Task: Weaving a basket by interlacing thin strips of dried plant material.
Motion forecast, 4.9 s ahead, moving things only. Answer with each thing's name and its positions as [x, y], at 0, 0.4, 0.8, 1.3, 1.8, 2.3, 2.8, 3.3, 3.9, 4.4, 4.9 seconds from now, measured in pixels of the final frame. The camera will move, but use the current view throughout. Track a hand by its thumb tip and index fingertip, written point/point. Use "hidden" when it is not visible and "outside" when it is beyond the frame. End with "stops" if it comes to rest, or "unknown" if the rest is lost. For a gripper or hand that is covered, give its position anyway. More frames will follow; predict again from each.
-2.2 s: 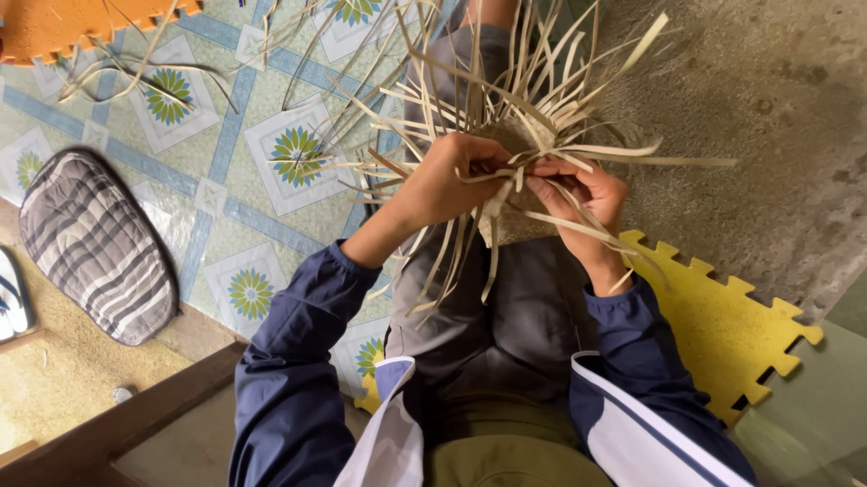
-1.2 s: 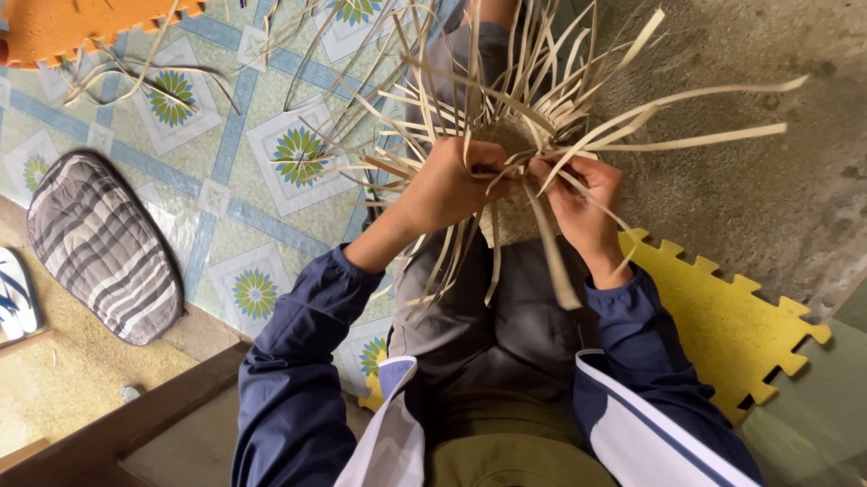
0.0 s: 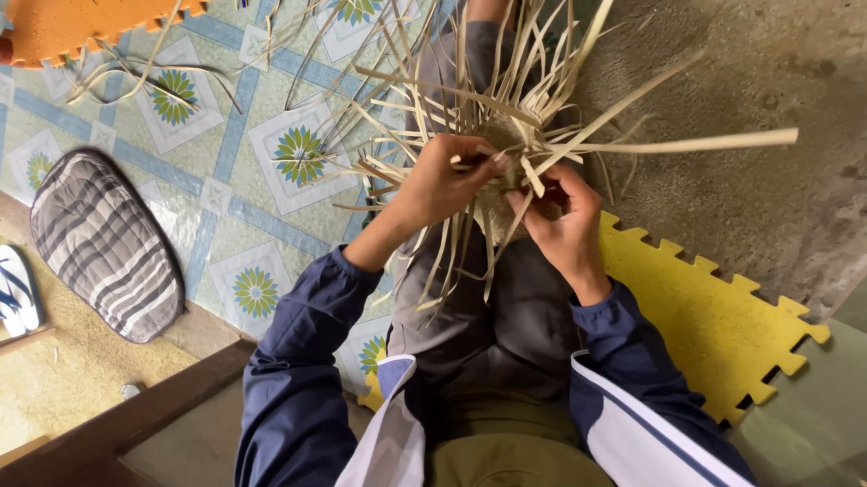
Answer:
partly woven straw basket: [507, 176] [509, 179] [510, 180] [508, 184] [503, 182] [498, 168] [488, 163] [491, 160] [496, 157] [504, 161] [503, 161]
left hand: [504, 163]/[506, 168] [502, 179]/[507, 174] [503, 180]/[510, 175] [499, 189]/[506, 181] [498, 180]/[505, 179] [499, 165]/[500, 158] [515, 146]/[509, 130] [477, 150]/[482, 143] [493, 142]/[474, 147] [503, 155]/[499, 149] [503, 164]/[501, 159]
right hand: [506, 194]/[527, 179] [506, 193]/[521, 179] [531, 178]/[539, 174] [519, 183]/[528, 180] [522, 172]/[519, 169] [525, 154]/[534, 156] [509, 180]/[506, 158] [503, 323]/[442, 307] [525, 165]/[546, 166] [521, 163]/[527, 154] [497, 192]/[498, 192]

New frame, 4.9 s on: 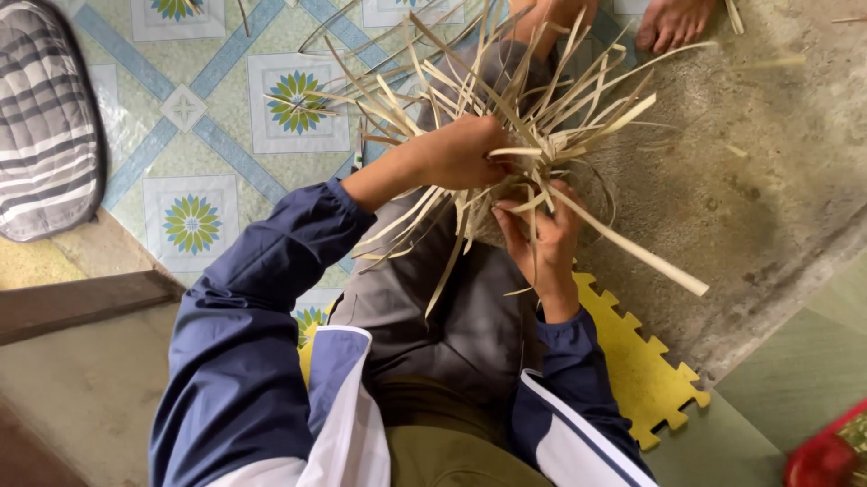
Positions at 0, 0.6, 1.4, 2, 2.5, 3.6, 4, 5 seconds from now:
left hand: [509, 181]/[504, 177] [504, 174]/[487, 172] [522, 165]/[517, 169] [515, 178]/[520, 170] [514, 193]/[515, 192] [516, 176]/[525, 163] [514, 179]/[517, 172] [517, 185]/[526, 183]
right hand: [493, 204]/[496, 204] [492, 204]/[496, 201] [521, 190]/[531, 184] [525, 178]/[527, 169] [530, 168]/[530, 178] [519, 182]/[524, 177] [525, 174]/[533, 166] [524, 184]/[533, 175]

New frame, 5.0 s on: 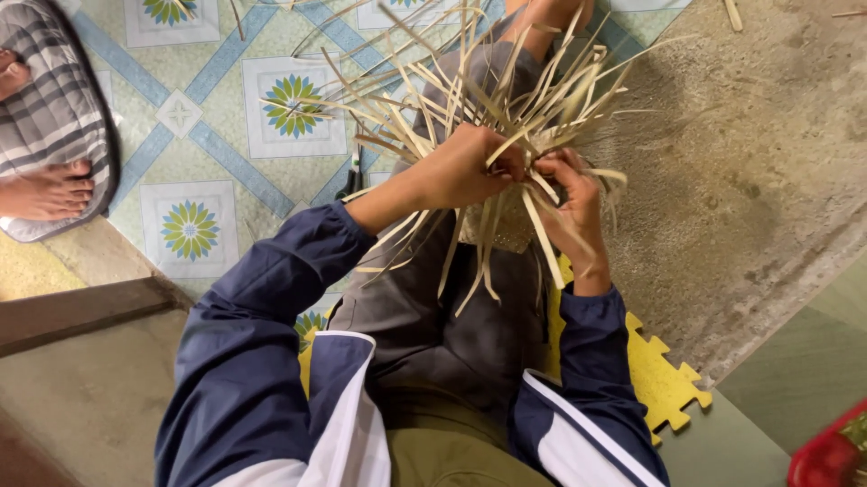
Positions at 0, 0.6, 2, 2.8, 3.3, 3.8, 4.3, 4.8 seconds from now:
left hand: [512, 182]/[521, 181] [510, 183]/[519, 187] [508, 170]/[521, 163] [522, 187]/[527, 179] [521, 185]/[518, 184] [520, 190]/[514, 188] stops
right hand: [520, 181]/[529, 172] [525, 174]/[526, 176] [522, 170]/[527, 166] [541, 171]/[557, 171] [530, 179]/[532, 178] [531, 184]/[528, 191] [529, 173]/[538, 171] [534, 171]/[541, 174]

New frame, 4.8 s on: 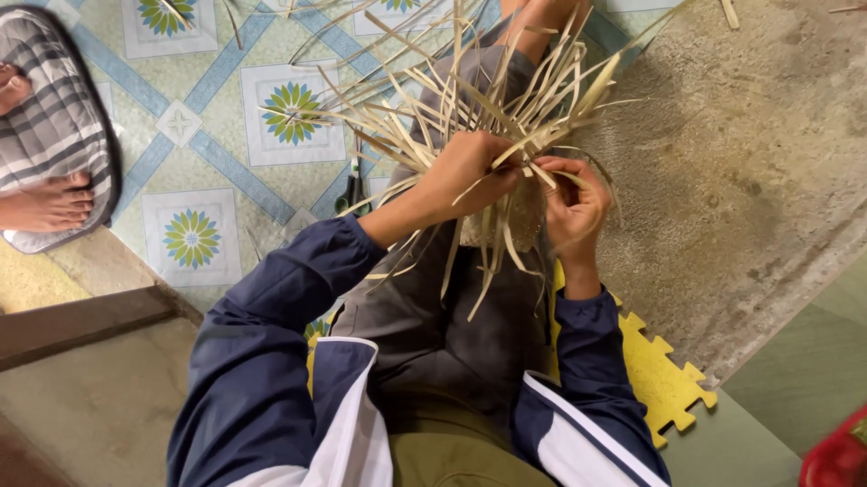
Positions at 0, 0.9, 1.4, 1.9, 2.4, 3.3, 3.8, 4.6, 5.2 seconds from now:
partly woven straw basket: [504, 184] [504, 185] [505, 191] [509, 198] [524, 197] [512, 206] [496, 209] [438, 216] [413, 214]
left hand: [516, 178]/[512, 180] [510, 180]/[507, 181] [508, 182]/[517, 180] [513, 120]/[512, 64] [530, 293]/[543, 258] [463, 156]/[466, 134] [479, 190]/[484, 184] [384, 191]/[391, 174] [339, 200]/[344, 184]
right hand: [535, 168]/[542, 171] [539, 189]/[538, 186] [520, 193]/[544, 159] [563, 176]/[571, 163] [567, 223]/[588, 220] [532, 208]/[540, 193] [503, 228]/[517, 216] [363, 247]/[365, 203] [322, 259]/[342, 207]

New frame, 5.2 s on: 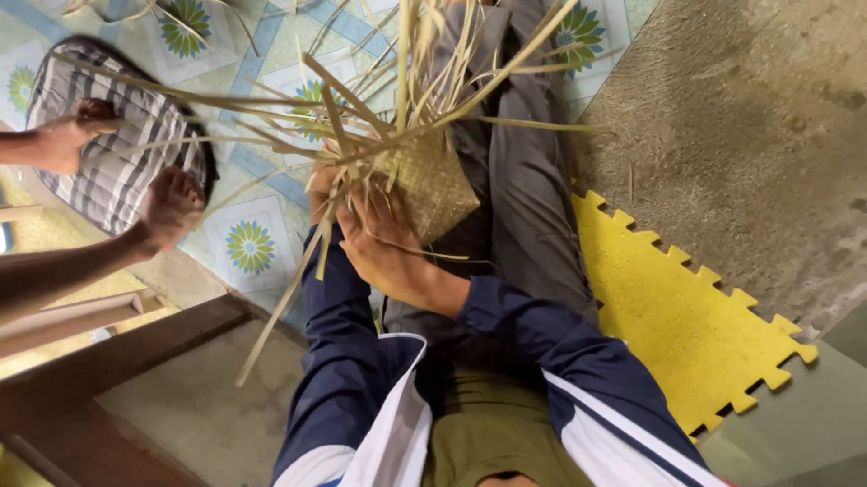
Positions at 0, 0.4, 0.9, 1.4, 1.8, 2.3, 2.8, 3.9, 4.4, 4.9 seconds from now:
partly woven straw basket: [417, 176] [442, 169] [474, 166] [485, 166] stops
left hand: [346, 174]/[349, 156] [385, 170]/[378, 158] [442, 149]/[455, 133] [479, 160]/[481, 156] [473, 164]/[475, 162] [469, 179]/[482, 164] [474, 165]/[485, 164] [492, 145]/[500, 141] [495, 155]/[500, 147] [500, 170]/[507, 161]
right hand: [325, 242]/[331, 186] [394, 211]/[367, 178] [491, 183]/[492, 158] [507, 156]/[511, 130] [516, 145]/[529, 130] [491, 185]/[499, 172] [494, 177]/[504, 170] [511, 156]/[519, 148] [494, 180]/[490, 178] [515, 139]/[514, 121]

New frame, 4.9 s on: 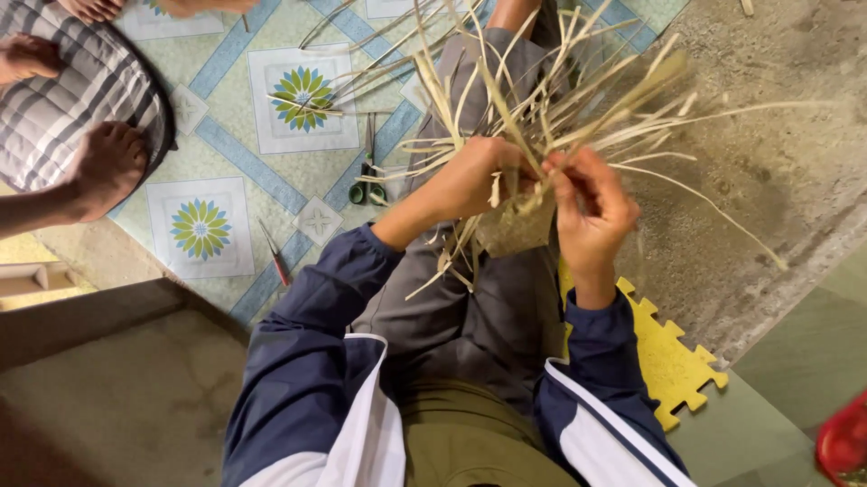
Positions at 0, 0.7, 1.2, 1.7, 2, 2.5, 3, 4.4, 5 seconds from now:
left hand: [528, 193]/[536, 186] [536, 181]/[542, 178] [516, 173]/[537, 175] [526, 196]/[525, 189] [525, 205]/[526, 194] [521, 194]/[525, 192] [523, 182]/[526, 174] [514, 174]/[533, 168] [531, 185]/[530, 183]
right hand: [553, 168]/[558, 152] [544, 180]/[548, 181] [532, 186]/[545, 178] [522, 202]/[532, 197] [524, 208]/[528, 203] [577, 204]/[578, 106] [547, 207]/[557, 199] [534, 183]/[534, 175] [534, 189]/[534, 185]

